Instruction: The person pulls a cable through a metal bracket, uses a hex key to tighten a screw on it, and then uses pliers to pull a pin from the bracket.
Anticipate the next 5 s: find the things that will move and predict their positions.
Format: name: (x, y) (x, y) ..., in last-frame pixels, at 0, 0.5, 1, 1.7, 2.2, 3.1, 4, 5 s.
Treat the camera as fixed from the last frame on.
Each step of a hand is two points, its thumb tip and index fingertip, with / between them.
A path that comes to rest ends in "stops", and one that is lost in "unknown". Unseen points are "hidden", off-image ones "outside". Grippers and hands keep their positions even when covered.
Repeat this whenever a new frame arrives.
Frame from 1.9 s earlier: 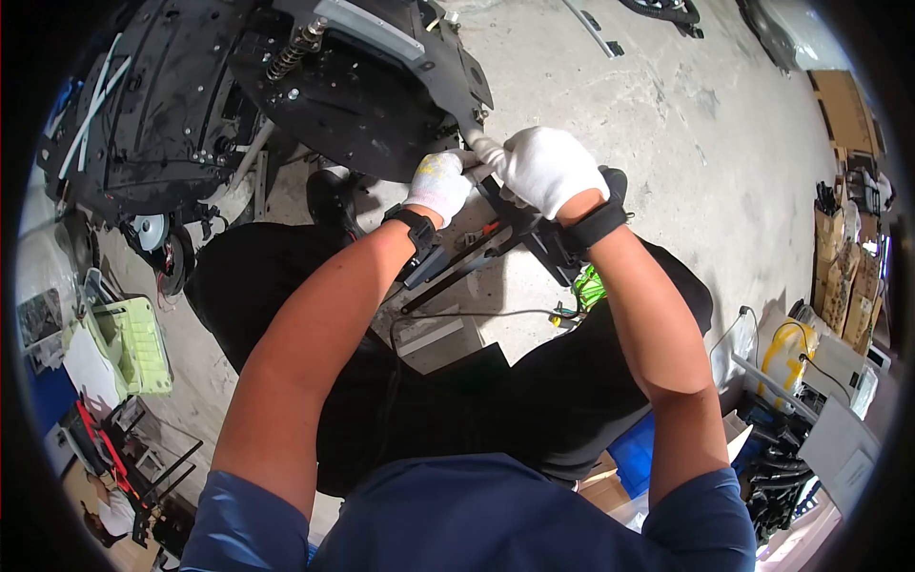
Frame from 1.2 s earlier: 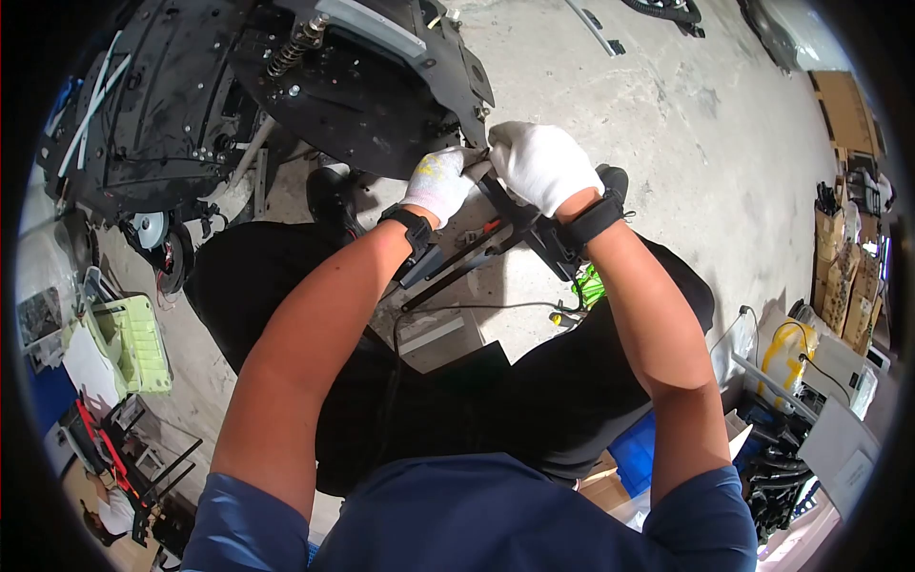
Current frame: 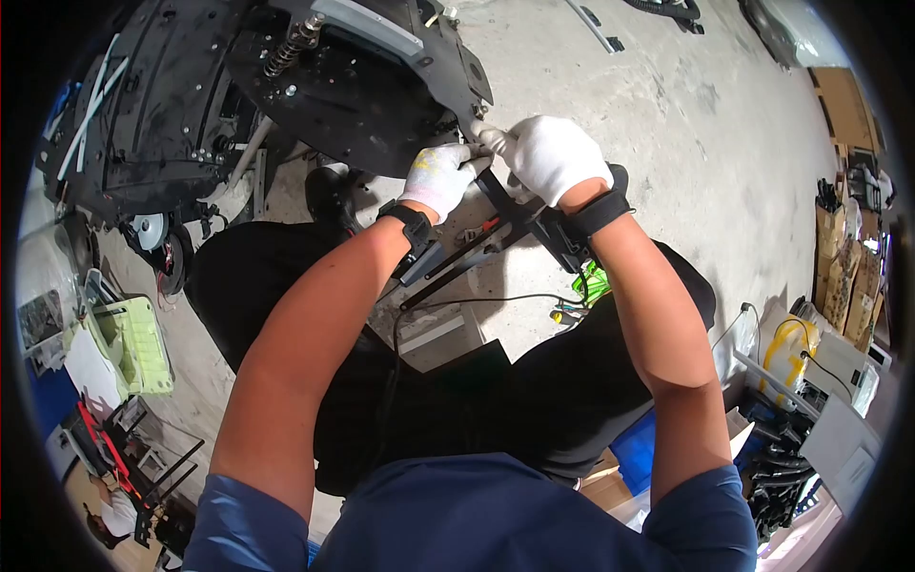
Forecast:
hex key: (473, 157) (475, 161) (472, 164) (476, 161) (477, 162) (481, 156) (479, 160) (518, 142)
left hand: (486, 161)/(479, 156) (486, 171)/(481, 163) (480, 168)/(474, 161) (478, 171)/(478, 158) (480, 169)/(475, 157) (480, 171)/(481, 160) (475, 179)/(469, 163) (471, 171)/(475, 154)
right hand: (488, 132)/(516, 159) (489, 164)/(499, 161) (482, 147)/(508, 175) (508, 171)/(513, 161) (482, 157)/(504, 165) (510, 148)/(505, 147) (501, 161)/(503, 157) (527, 139)/(530, 137)

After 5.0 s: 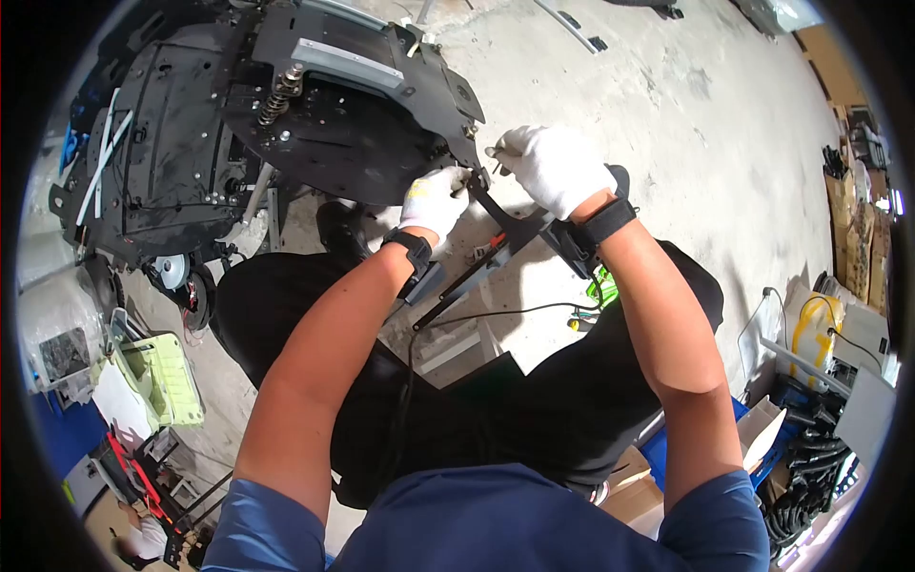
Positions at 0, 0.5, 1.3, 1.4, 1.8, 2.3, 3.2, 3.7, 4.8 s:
hex key: (496, 157) (471, 161) (477, 167) (485, 169) (474, 164) (475, 166) (464, 169) (461, 171) (448, 174)
left hand: (463, 191)/(465, 174) (239, 190)/(236, 170) (205, 344)/(202, 342) (192, 341)/(192, 346) (94, 274)/(101, 247) (398, 138)/(408, 121) (412, 157)/(420, 148) (418, 169)/(423, 158) (458, 182)/(452, 172)
right hand: (503, 154)/(508, 151) (482, 145)/(493, 152) (489, 146)/(496, 153) (495, 151)/(499, 158) (484, 150)/(494, 157) (474, 161)/(485, 169) (473, 164)/(480, 163) (470, 166)/(479, 165) (450, 161)/(473, 171)

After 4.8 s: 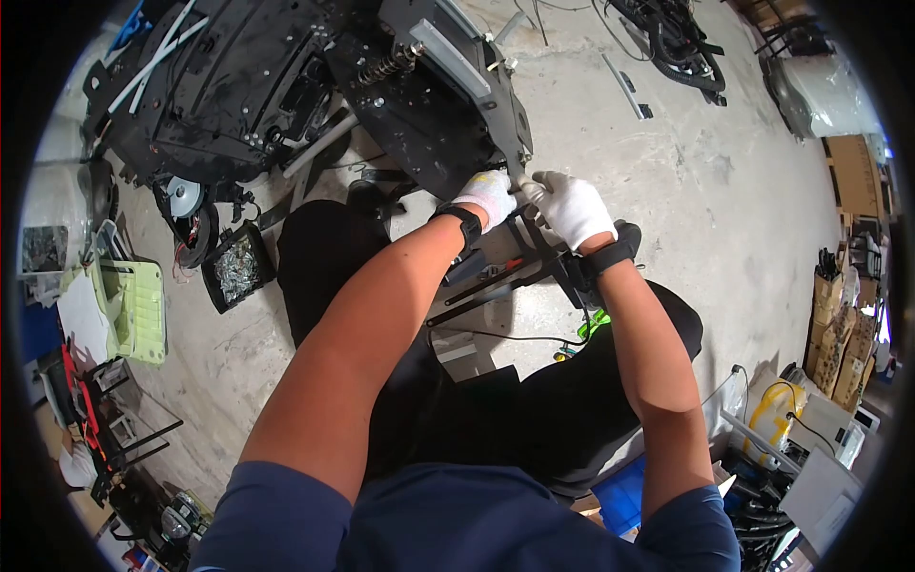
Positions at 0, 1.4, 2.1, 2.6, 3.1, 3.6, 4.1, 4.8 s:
right hand: (526, 181)/(537, 196) (536, 166)/(546, 210) (547, 196)/(543, 195) (528, 175)/(540, 218) (549, 208)/(553, 204) (550, 173)/(543, 213) (527, 200)/(536, 201) (526, 181)/(524, 218)

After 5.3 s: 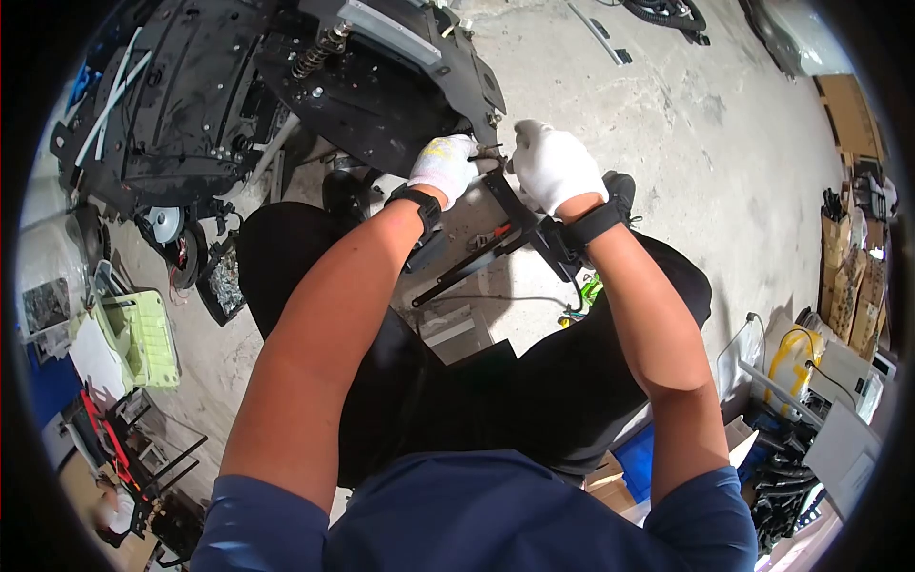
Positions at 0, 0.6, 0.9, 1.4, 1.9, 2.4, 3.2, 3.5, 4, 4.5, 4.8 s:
hex key: (489, 147) (484, 161) (482, 157) (480, 157) (473, 160) (482, 160) (485, 163) (481, 163) (481, 163) (484, 159) (475, 164)
left hand: (494, 166)/(484, 157) (492, 167)/(490, 160) (485, 166)/(483, 157) (483, 165)/(481, 154) (473, 161)/(468, 156) (489, 169)/(483, 156) (481, 165)/(476, 157) (476, 166)/(472, 158) (480, 170)/(482, 161) (487, 169)/(481, 156) (467, 158)/(464, 154)
right hand: (515, 138)/(520, 144) (500, 152)/(509, 146) (496, 152)/(508, 151) (489, 144)/(501, 160) (468, 145)/(487, 187) (511, 161)/(511, 155) (493, 141)/(497, 178) (483, 158)/(495, 175) (498, 163)/(503, 161) (485, 143)/(504, 176) (472, 141)/(486, 179)

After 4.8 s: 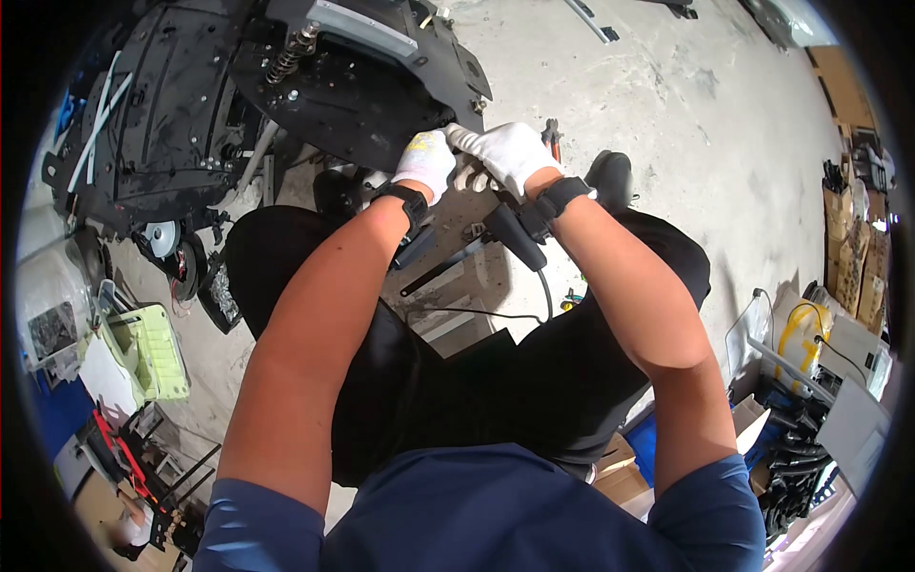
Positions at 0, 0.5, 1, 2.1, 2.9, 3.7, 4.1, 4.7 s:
left hand: (452, 147)/(449, 143) (471, 157)/(470, 151) (478, 154)/(471, 145) (465, 147)/(463, 142) (453, 159)/(459, 149) (473, 156)/(460, 143) (474, 154)/(463, 144) (472, 156)/(467, 148)
right hand: (451, 129)/(470, 167) (479, 157)/(490, 156) (486, 124)/(508, 157) (456, 128)/(475, 152) (465, 154)/(471, 157) (484, 147)/(488, 142) (469, 126)/(489, 136) (492, 142)/(495, 140)

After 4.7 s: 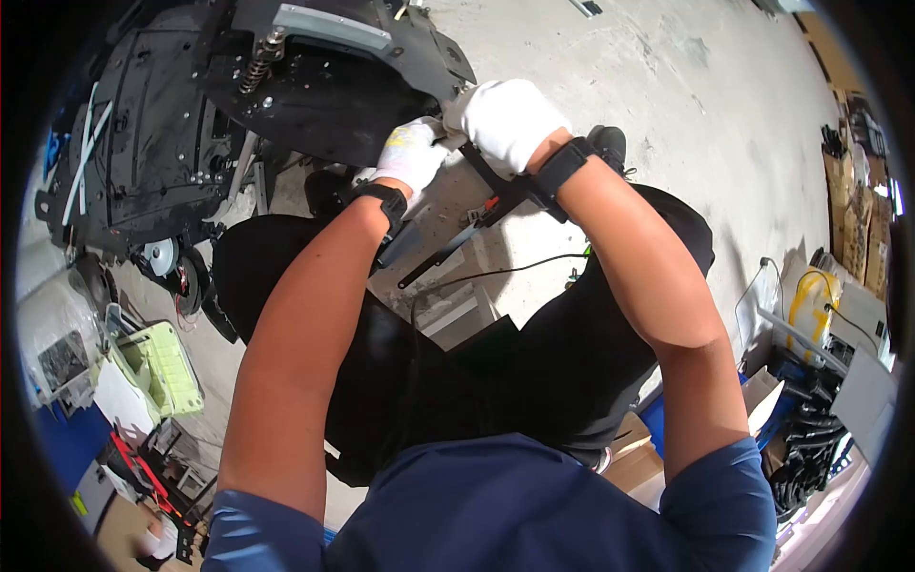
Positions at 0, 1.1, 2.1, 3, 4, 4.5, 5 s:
left hand: (456, 142)/(451, 134) (439, 139)/(441, 129) (458, 143)/(455, 131) (455, 239)/(458, 224) (471, 261)/(470, 244) stops
right hand: (472, 126)/(476, 124) (441, 115)/(466, 128) (461, 89)/(485, 116) (443, 124)/(449, 115) (446, 135)/(463, 129) (459, 118)/(457, 117) (448, 118)/(477, 114)

